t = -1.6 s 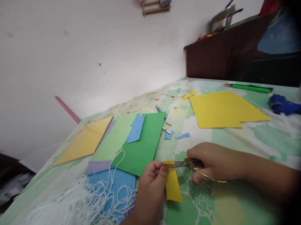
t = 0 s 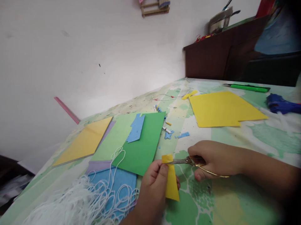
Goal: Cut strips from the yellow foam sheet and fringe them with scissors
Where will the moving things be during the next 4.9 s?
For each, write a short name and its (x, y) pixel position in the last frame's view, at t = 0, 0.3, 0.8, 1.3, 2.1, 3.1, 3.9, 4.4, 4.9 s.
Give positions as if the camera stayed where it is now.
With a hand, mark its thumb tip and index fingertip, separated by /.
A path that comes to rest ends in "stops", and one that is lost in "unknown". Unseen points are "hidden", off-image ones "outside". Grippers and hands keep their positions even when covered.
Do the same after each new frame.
right hand: (196, 179)/(201, 166) (195, 180)/(202, 167) (194, 180)/(200, 167) (193, 182)/(200, 167) (191, 180)/(196, 168) (190, 177)/(196, 169) (192, 182)/(198, 168) stops

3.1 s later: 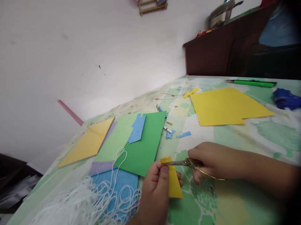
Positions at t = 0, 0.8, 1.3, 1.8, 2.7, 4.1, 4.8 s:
yellow foam strip: (173, 178) (169, 178) (172, 179) (172, 179) (172, 178) (166, 172) (169, 173)
left hand: (168, 163)/(171, 170) (164, 163)/(168, 170) (166, 165)/(169, 172) (166, 165)/(170, 172) (167, 166)/(170, 172) (161, 160)/(162, 162) (164, 162)/(166, 163)
right hand: (192, 178)/(198, 169) (193, 183)/(200, 168) (195, 186)/(201, 169) (194, 185)/(201, 171) (193, 178)/(199, 172) (192, 181)/(198, 167) (191, 179)/(198, 166)

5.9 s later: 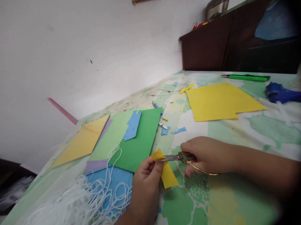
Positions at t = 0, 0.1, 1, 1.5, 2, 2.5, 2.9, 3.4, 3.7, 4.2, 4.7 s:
left hand: (161, 160)/(162, 156) (161, 160)/(162, 157) (165, 160)/(166, 159) (162, 161)/(164, 158) (159, 159)/(161, 163) (159, 159)/(161, 164) (158, 159)/(161, 163) (158, 159)/(160, 163) (159, 159)/(161, 163) (158, 157)/(160, 161) (163, 161)/(161, 158)

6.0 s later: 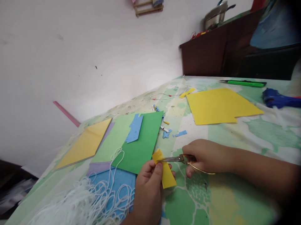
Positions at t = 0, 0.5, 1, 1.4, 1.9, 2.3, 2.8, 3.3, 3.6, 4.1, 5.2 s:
yellow foam strip: (165, 169) (165, 169) (165, 169) (164, 171) (162, 166) (164, 167) (165, 167) (164, 166) (165, 169) (160, 165) (164, 163)
left hand: (161, 162)/(163, 166) (161, 161)/(161, 166) (162, 161)/(162, 163) (160, 158)/(158, 162) (158, 159)/(158, 163) (160, 159)/(159, 163) (160, 160)/(158, 164) (160, 160)/(159, 165) (161, 159)/(159, 164) (157, 157)/(156, 159) (160, 160)/(161, 158)

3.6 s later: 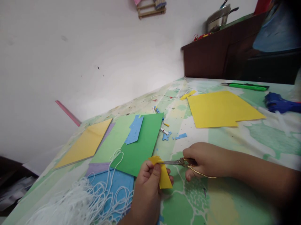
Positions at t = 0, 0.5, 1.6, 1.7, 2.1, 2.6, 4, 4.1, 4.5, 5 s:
gold-handled scissors: (182, 162) (182, 162) (181, 161) (181, 161) (181, 160) (181, 161) (182, 162) (182, 161) (181, 163) (182, 144)
yellow foam strip: (163, 173) (159, 169) (163, 167) (163, 167) (164, 168) (162, 170) (161, 167) (163, 168) (159, 165) (157, 163)
left hand: (160, 163)/(158, 167) (156, 160)/(155, 162) (159, 163)/(160, 162) (159, 163)/(160, 162) (159, 163)/(160, 161) (157, 163)/(158, 162) (158, 162)/(158, 164) (159, 163)/(158, 164) (155, 161)/(156, 165) (155, 157)/(155, 159)
right hand: (186, 179)/(193, 167) (186, 179)/(193, 167) (185, 177)/(192, 166) (185, 177)/(192, 166) (185, 175)/(193, 167) (186, 176)/(193, 166) (187, 179)/(193, 167) (187, 179)/(193, 167) (186, 183)/(192, 168) (179, 156)/(188, 155)

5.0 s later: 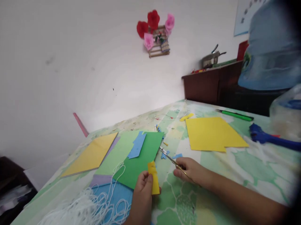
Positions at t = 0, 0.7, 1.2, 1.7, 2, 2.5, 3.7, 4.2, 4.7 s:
gold-handled scissors: (176, 164) (161, 170) (162, 166) (162, 177) (162, 184) (161, 186) (161, 185) (161, 187) (161, 190)
yellow foam strip: (154, 178) (154, 193) (156, 185) (143, 179) (149, 185) (149, 184) (146, 183) (143, 183) (146, 185)
left hand: (153, 173)/(153, 175) (154, 184)/(153, 189) (160, 185)/(159, 189) (145, 178)/(148, 184) (148, 182)/(153, 187) (148, 183)/(153, 190) (147, 183)/(152, 190) (141, 183)/(147, 188) (145, 187)/(152, 195)
right hand: (173, 174)/(181, 174) (158, 192)/(159, 182) (159, 185)/(161, 178) (163, 189)/(170, 185) (163, 201)/(170, 193) (162, 203)/(169, 195) (160, 205)/(167, 195) (163, 207)/(169, 197) (163, 211)/(169, 200)

